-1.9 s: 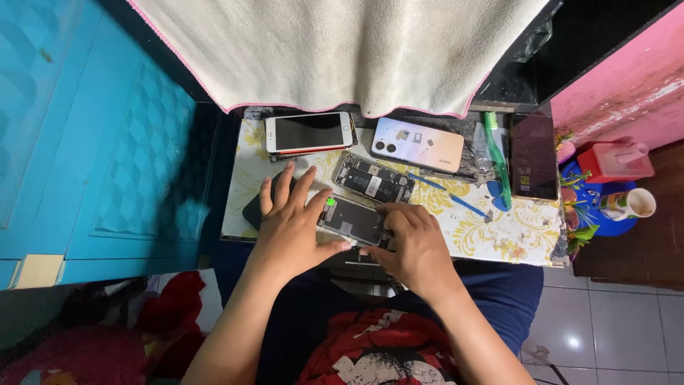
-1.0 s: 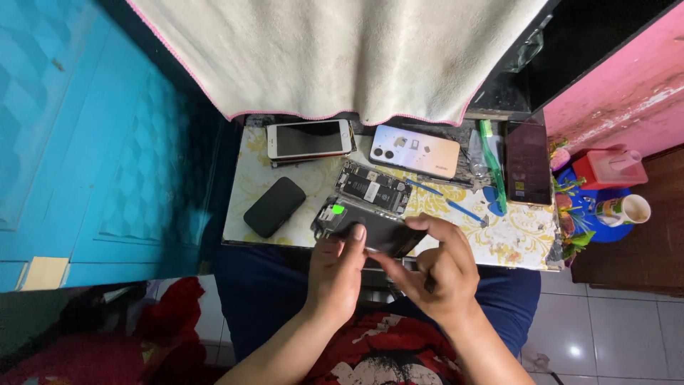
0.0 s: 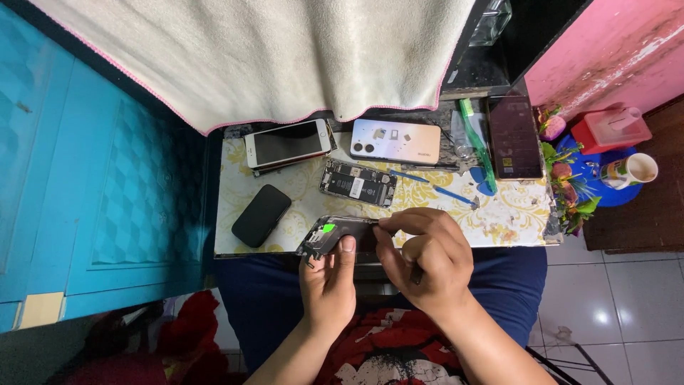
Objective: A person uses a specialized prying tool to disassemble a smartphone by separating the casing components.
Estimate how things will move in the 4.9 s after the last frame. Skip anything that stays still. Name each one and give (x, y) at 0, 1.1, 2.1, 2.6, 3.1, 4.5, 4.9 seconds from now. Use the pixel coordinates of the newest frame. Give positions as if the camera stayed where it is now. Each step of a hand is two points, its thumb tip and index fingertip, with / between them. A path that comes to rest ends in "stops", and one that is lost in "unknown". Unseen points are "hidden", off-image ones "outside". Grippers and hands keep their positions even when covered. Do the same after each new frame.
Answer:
black phone screen assembly with green sticker: (348, 236) (345, 228) (335, 245) (332, 238) (333, 238) (327, 242) (327, 240)
black nail clipper: (417, 272) (388, 244) (391, 286) (405, 217) (392, 213) stops
left hand: (350, 245)/(356, 237) (359, 239)/(347, 218) (344, 244)/(329, 234) (347, 224)/(329, 215) (352, 227)/(326, 211) (352, 239)/(318, 217) (347, 240)/(323, 218)
right hand: (379, 232)/(412, 261) (371, 221)/(393, 241) (371, 240)/(400, 271) (400, 220)/(407, 218) (391, 226)/(389, 233) (360, 238)/(366, 232) (353, 232)/(362, 229)

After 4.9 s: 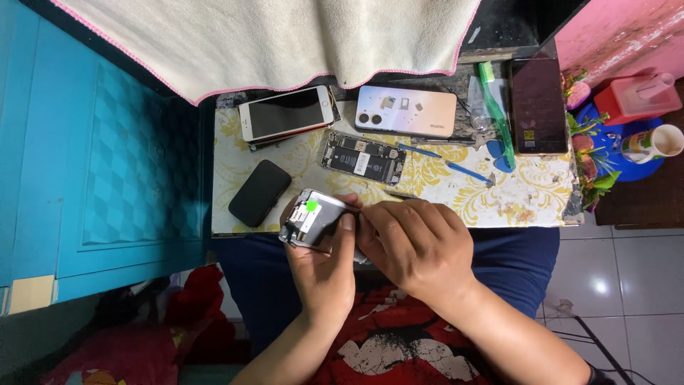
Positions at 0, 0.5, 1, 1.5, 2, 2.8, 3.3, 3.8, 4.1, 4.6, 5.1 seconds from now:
black phone screen assembly with green sticker: (329, 225) (329, 222) (334, 224) (334, 229) (333, 221) (349, 226) (352, 222) (353, 233) (354, 233) (346, 233) (351, 241)
black nail clipper: (402, 196) (402, 196) (402, 196) (402, 196) (402, 196) (416, 191) (397, 203) (383, 192) (387, 190) (385, 196) (385, 214)
left hand: (352, 223)/(325, 199) (354, 220)/(320, 196) (353, 229)/(334, 206) (351, 230)/(323, 199) (342, 218)/(304, 185) (368, 224)/(363, 204) (390, 235)/(382, 217) (381, 235)/(375, 197) (387, 232)/(380, 197) (373, 230)/(367, 194) (382, 246)/(383, 213)
right hand: (359, 216)/(369, 213) (365, 212)/(375, 216) (369, 228)/(375, 223) (376, 236)/(375, 226) (425, 171)/(428, 172) (420, 199)/(415, 178) (388, 213)/(386, 200) (382, 202)/(386, 207) (389, 203)/(388, 209) (393, 217)/(389, 219) (387, 220)/(385, 220)

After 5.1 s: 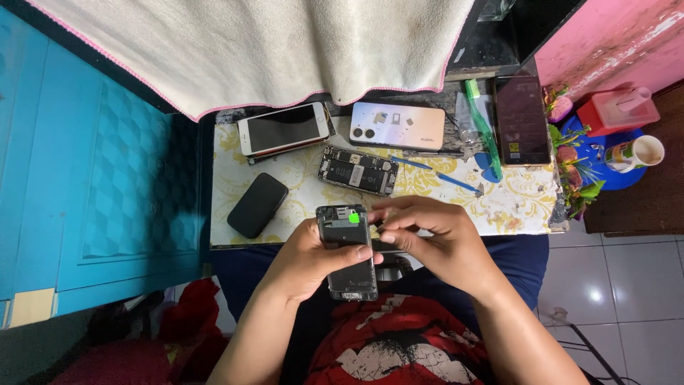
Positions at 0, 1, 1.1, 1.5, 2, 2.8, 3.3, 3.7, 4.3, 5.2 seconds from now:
black phone screen assembly with green sticker: (347, 252) (336, 261) (334, 260) (340, 246) (347, 240) (343, 260) (346, 262) (348, 263) (366, 261) (345, 262)
black nail clipper: (378, 226) (416, 251) (418, 261) (406, 257) (405, 247) (395, 260) (385, 271) (388, 276) (416, 268) (405, 271)
left hand: (377, 257)/(377, 225) (344, 265)/(316, 258) (339, 264)/(310, 255) (340, 253)/(314, 246) (349, 247)/(324, 246) (368, 274)/(347, 290) (366, 291)/(362, 302) (376, 276)/(363, 297) (370, 280)/(377, 230) (345, 270)/(350, 234)
right hand: (382, 232)/(379, 232) (412, 278)/(437, 241) (416, 287)/(432, 253) (410, 272)/(415, 256) (405, 265)/(419, 241) (400, 234)/(381, 254) (387, 259)/(374, 250) (381, 253)/(366, 264) (382, 270)/(381, 281) (405, 284)/(382, 254)

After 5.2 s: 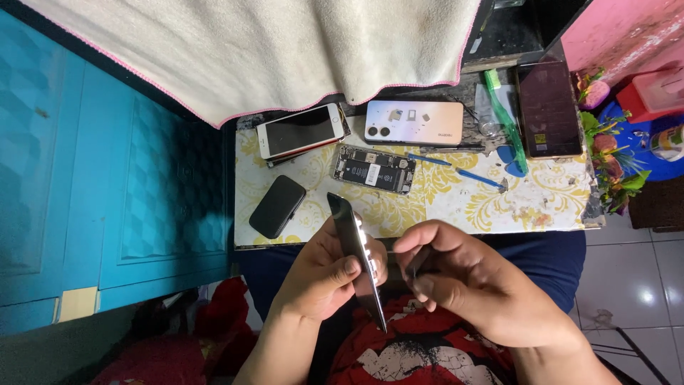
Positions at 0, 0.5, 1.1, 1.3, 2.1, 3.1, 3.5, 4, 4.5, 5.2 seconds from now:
black phone screen assembly with green sticker: (358, 260) (347, 258) (360, 258) (358, 258) (336, 232) (350, 263) (351, 269) (348, 272) (347, 272) (342, 264)
black nail clipper: (416, 267) (405, 260) (421, 270) (418, 267) (405, 234) (394, 235) (397, 260) (393, 266) (393, 267) (400, 268)
left hand: (358, 267)/(364, 232) (346, 264)/(349, 226) (365, 274)/(350, 246) (367, 276)/(344, 248) (347, 257)/(327, 227) (340, 276)/(328, 244) (345, 284)/(330, 250) (346, 287)/(330, 254) (352, 289)/(331, 250) (353, 286)/(330, 246)
right hand: (418, 282)/(395, 251) (415, 261)/(396, 268) (387, 273)/(382, 268) (384, 274)/(377, 272) (372, 246)/(367, 239) (402, 262)/(390, 231) (409, 268)/(385, 251) (404, 269)/(377, 240) (408, 259)/(378, 246) (399, 271)/(385, 257)

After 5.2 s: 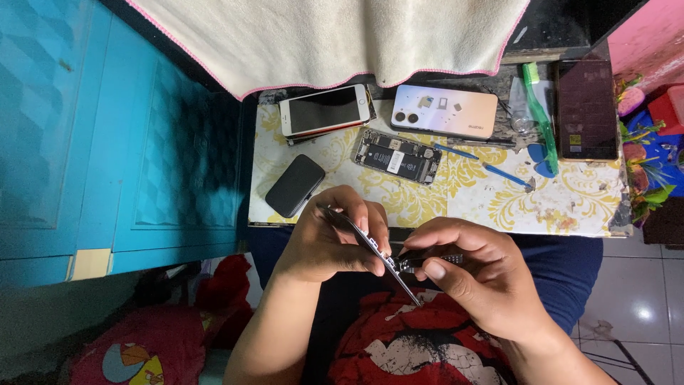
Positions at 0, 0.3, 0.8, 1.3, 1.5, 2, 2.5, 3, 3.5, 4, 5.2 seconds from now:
black phone screen assembly with green sticker: (370, 251) (369, 256) (369, 259) (373, 251) (373, 250) (373, 244) (375, 231) (375, 215) (373, 218) (381, 227) (386, 212)
black nail clipper: (427, 261) (424, 266) (424, 269) (417, 258) (420, 255) (418, 253) (409, 244) (406, 228) (413, 231) (422, 242) (418, 217)
left hand: (380, 275)/(358, 232) (372, 278)/(351, 241) (377, 293)/(363, 252) (381, 265)/(372, 214) (385, 256)/(375, 209) (387, 251)/(376, 196) (390, 242)/(383, 188) (393, 220)/(398, 160) (403, 240)/(395, 143) (408, 255)/(411, 155) (398, 206)/(408, 165)
right hand: (426, 264)/(412, 249) (423, 274)/(409, 255) (421, 274)/(400, 265) (435, 251)/(402, 252) (425, 254)/(402, 248) (423, 250)/(409, 238) (417, 246)/(415, 236) (414, 234)/(426, 228) (416, 247)/(404, 227) (431, 254)/(436, 259) (423, 213)/(426, 237)

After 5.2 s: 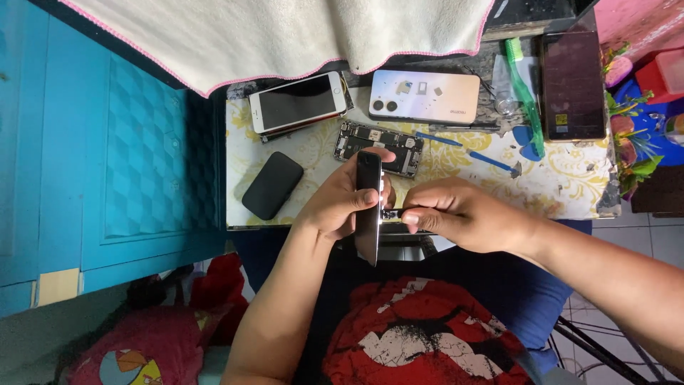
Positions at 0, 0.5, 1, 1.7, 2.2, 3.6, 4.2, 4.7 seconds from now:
black phone screen assembly with green sticker: (368, 207) (366, 217) (361, 222) (370, 225) (373, 230) (369, 192) stops
black nail clipper: (399, 214) (395, 228) (393, 236) (402, 242) (403, 248) (410, 203) (402, 200) (401, 198)
left hand: (380, 202)/(388, 156) (373, 209)/(380, 177) (379, 231)/(371, 188) (394, 232)/(383, 190) (384, 236)/(381, 193) (382, 194)/(379, 159) (386, 188)/(377, 165) (382, 181)/(378, 164)
right hand: (403, 210)/(408, 234) (401, 230)/(406, 251) (401, 236)/(405, 261) (414, 236)/(420, 264) (415, 242)/(423, 270) (407, 201)/(410, 208) (407, 197)/(395, 209) (401, 195)/(396, 206)

